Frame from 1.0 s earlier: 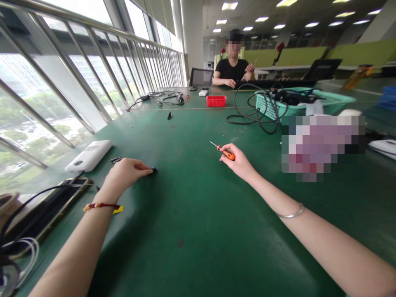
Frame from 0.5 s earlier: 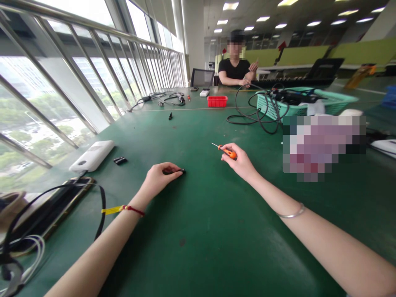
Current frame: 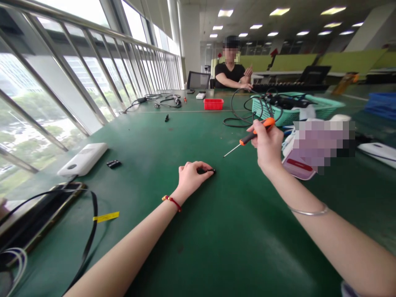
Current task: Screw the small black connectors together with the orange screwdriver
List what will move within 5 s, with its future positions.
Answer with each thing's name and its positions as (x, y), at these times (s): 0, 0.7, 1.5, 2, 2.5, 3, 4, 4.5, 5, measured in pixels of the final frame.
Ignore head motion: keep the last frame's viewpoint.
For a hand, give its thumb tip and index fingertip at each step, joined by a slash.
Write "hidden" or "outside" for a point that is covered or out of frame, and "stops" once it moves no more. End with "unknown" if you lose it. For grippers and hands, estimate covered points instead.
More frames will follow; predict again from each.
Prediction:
orange screwdriver: (251, 135) (235, 147) (234, 148) stops
right hand: (254, 122)/(248, 133) (233, 135)/(233, 143) (229, 136)/(234, 145) (227, 139)/(233, 145) stops

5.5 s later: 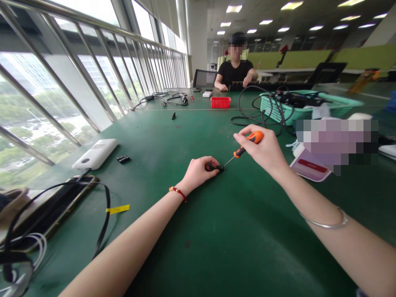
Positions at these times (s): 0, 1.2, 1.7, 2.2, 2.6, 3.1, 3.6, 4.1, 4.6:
orange screwdriver: (244, 148) (241, 146) (242, 148) (241, 148) (239, 149) (238, 147) (241, 149) (231, 141) (232, 141)
right hand: (236, 137)/(241, 142) (235, 140)/(239, 136) (233, 139)/(239, 140) (231, 139)/(237, 141) (232, 140)/(237, 138) (231, 144)/(237, 133) (230, 142)/(237, 135) (226, 142)/(230, 137) (226, 135)/(232, 136)

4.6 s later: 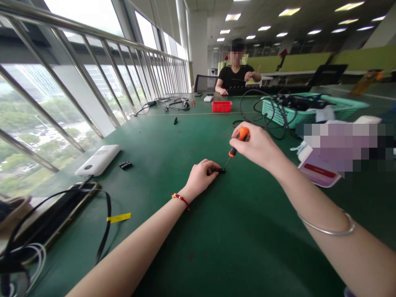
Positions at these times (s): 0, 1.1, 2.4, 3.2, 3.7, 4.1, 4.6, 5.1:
orange screwdriver: (236, 147) (234, 147) (229, 149) stops
right hand: (229, 140)/(235, 142) (226, 136)/(236, 144) (227, 145)/(232, 146) (222, 142)/(234, 146) stops

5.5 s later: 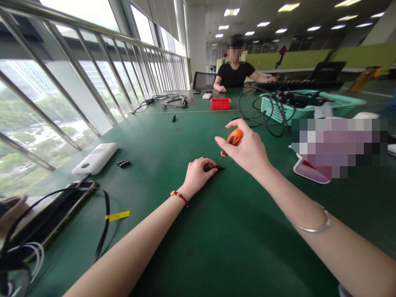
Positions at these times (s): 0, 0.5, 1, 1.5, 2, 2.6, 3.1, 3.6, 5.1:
orange screwdriver: (228, 148) (227, 146) (228, 149) (229, 150) (229, 149) (226, 148) (225, 146) (226, 144) (238, 163)
right hand: (217, 139)/(226, 133) (217, 139)/(225, 136) (218, 140)/(226, 136) (218, 138)/(226, 138) (219, 139)/(226, 140) (220, 143)/(224, 140) (219, 143)/(222, 135) (217, 142)/(223, 133) (236, 169)/(232, 165)

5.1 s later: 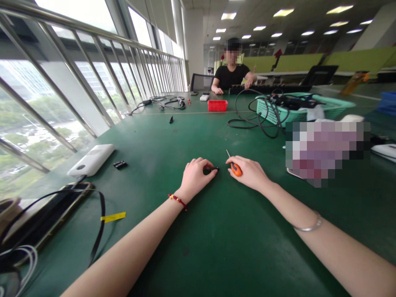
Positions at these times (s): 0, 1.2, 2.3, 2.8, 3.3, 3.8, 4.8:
black connector body: (212, 169) (218, 171) (219, 171) (220, 173) (224, 172) (221, 172) (218, 169)
small black connector cover: hidden hidden hidden (215, 165) (224, 188) stops
left hand: (216, 171)/(213, 171) (218, 172)/(219, 171) (216, 170)/(217, 170) (215, 168)/(215, 168) (226, 191)/(225, 190) (216, 173)/(217, 173) (217, 168)/(216, 170)
right hand: (231, 170)/(227, 166) (222, 174)/(222, 171) (220, 176)/(222, 172) (224, 174)/(224, 172) (228, 176)/(225, 172) (224, 176)/(223, 173) (225, 173)/(225, 171)

